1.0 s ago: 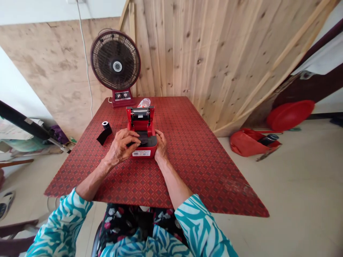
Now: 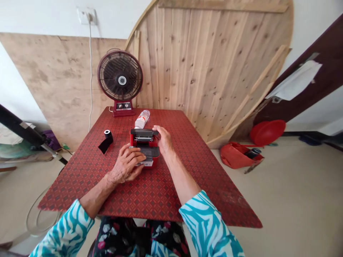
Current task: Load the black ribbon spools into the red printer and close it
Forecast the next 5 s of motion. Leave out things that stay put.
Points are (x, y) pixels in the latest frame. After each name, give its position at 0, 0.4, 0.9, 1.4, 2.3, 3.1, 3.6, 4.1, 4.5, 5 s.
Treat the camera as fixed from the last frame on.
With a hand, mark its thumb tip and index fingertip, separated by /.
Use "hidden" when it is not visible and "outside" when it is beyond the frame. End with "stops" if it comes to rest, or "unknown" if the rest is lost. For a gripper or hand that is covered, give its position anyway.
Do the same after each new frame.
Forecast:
left hand: (142, 165)/(146, 160) (134, 153)/(136, 145) (133, 143)/(129, 134) (129, 145)/(131, 139) (131, 150)/(132, 138) (132, 149)/(132, 139) (132, 149)/(133, 139) (132, 145)/(130, 137) (132, 141)/(133, 137) (137, 139)/(141, 136)

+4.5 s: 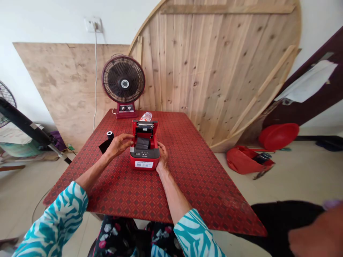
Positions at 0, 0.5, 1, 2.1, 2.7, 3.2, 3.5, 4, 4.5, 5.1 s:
black ribbon spool with white core: (143, 143) (143, 143) (144, 144) (147, 143) (125, 130) (124, 133) stops
black ribbon spool with white core: (110, 136) (110, 136) (110, 136) (110, 136) (110, 136) (110, 136) (110, 136) (110, 136) (111, 134) (151, 141)
left hand: (133, 141)/(134, 138) (138, 140)/(142, 137) (138, 138)/(142, 136) (138, 144)/(146, 142) (124, 134)/(127, 127) (120, 133)/(123, 131) (120, 135)/(126, 130) (111, 129)/(113, 121) (112, 137)/(110, 133) (143, 143)/(147, 139)

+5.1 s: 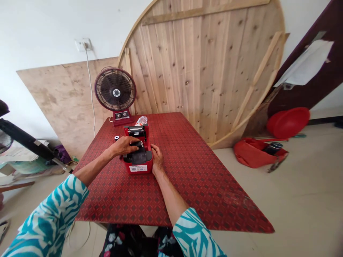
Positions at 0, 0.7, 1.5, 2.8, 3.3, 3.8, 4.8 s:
black ribbon spool with white core: (138, 145) (137, 150) (134, 153) (134, 150) (131, 150) hidden hidden
left hand: (137, 148)/(141, 143) (135, 144)/(138, 144) (134, 158)/(135, 159) (135, 166)/(136, 164) (133, 169)/(136, 164) (123, 156)/(126, 150) (125, 154)/(127, 145)
right hand: (151, 149)/(149, 145) (151, 149)/(150, 146) (151, 149)/(151, 146) (151, 150)/(150, 147) (151, 127)/(147, 131) (148, 144)/(149, 141) (152, 147)/(150, 145)

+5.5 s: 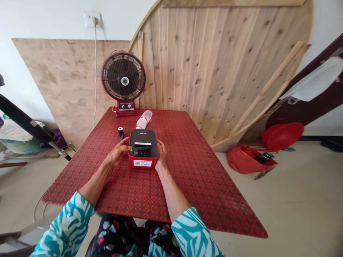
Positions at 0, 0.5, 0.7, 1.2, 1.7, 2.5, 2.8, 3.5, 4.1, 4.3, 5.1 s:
black ribbon spool with white core: (121, 133) (121, 133) (121, 133) (121, 133) (121, 133) (121, 133) (121, 132) (140, 139) (144, 140) (144, 141) (146, 145)
black ribbon spool with white core: hidden (143, 144) (143, 144) (143, 143) (144, 136) (111, 137) stops
left hand: (131, 149)/(133, 138) (131, 149)/(133, 138) (135, 142)/(136, 134) (143, 145)/(146, 145) (140, 137)/(145, 131) (114, 132)/(114, 127) (119, 133)/(122, 131) (140, 141)/(140, 136) (142, 144)/(145, 143) (143, 144)/(146, 144) (139, 147)/(139, 147)

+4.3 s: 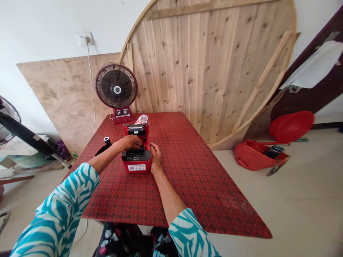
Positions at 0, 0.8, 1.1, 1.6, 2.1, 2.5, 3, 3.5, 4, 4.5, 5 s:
left hand: (138, 148)/(141, 148) (132, 151)/(133, 151) (133, 158)/(133, 158) (134, 168)/(134, 162) (133, 171)/(134, 163) (125, 161)/(129, 155) (127, 149)/(126, 140) (125, 152)/(128, 142) (124, 154)/(127, 141) (125, 154)/(127, 141) (131, 143)/(133, 139)
right hand: (151, 147)/(149, 144) (151, 147)/(150, 144) (151, 147)/(150, 144) (151, 147)/(150, 145) (153, 128)/(148, 132) (148, 144)/(149, 139) (149, 144)/(150, 139) (152, 147)/(150, 144) stops

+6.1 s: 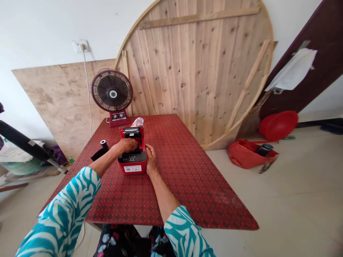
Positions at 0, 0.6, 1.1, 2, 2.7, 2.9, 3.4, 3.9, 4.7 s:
black ribbon spool with white core: (134, 149) (134, 145) (112, 140) (111, 143) stops
black ribbon spool with white core: (104, 145) (104, 145) (104, 145) (104, 147) (125, 143) (133, 148) (133, 148) (131, 152) (128, 150)
left hand: (135, 148)/(135, 150) (132, 148)/(137, 143) (111, 141)/(112, 138) (106, 150)/(107, 146) (128, 148)/(127, 142) (134, 149)/(135, 143) (135, 150)/(137, 148) (130, 153)/(133, 154) (131, 164)/(133, 164)

